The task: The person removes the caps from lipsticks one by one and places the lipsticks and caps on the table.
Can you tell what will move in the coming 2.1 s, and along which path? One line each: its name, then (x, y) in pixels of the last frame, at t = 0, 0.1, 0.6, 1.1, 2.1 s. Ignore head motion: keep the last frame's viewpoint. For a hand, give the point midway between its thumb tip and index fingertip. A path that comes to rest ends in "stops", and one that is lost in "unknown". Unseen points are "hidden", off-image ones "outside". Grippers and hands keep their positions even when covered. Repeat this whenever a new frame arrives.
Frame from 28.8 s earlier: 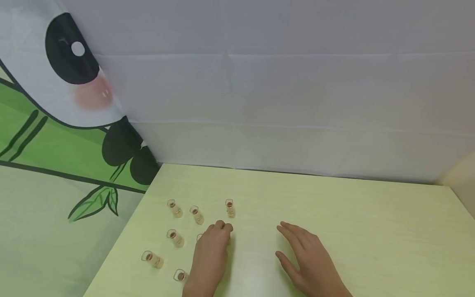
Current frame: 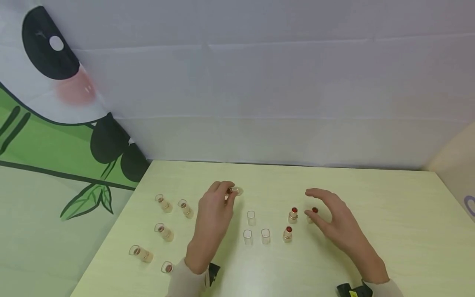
gold lipstick with clear cap: (233, 192) (237, 193) (257, 201) (271, 209) (283, 214)
left hand: (229, 190) (233, 191) (251, 199) (267, 209) (277, 214)
right hand: (300, 203) (299, 203) (288, 207) (279, 214) (275, 220)

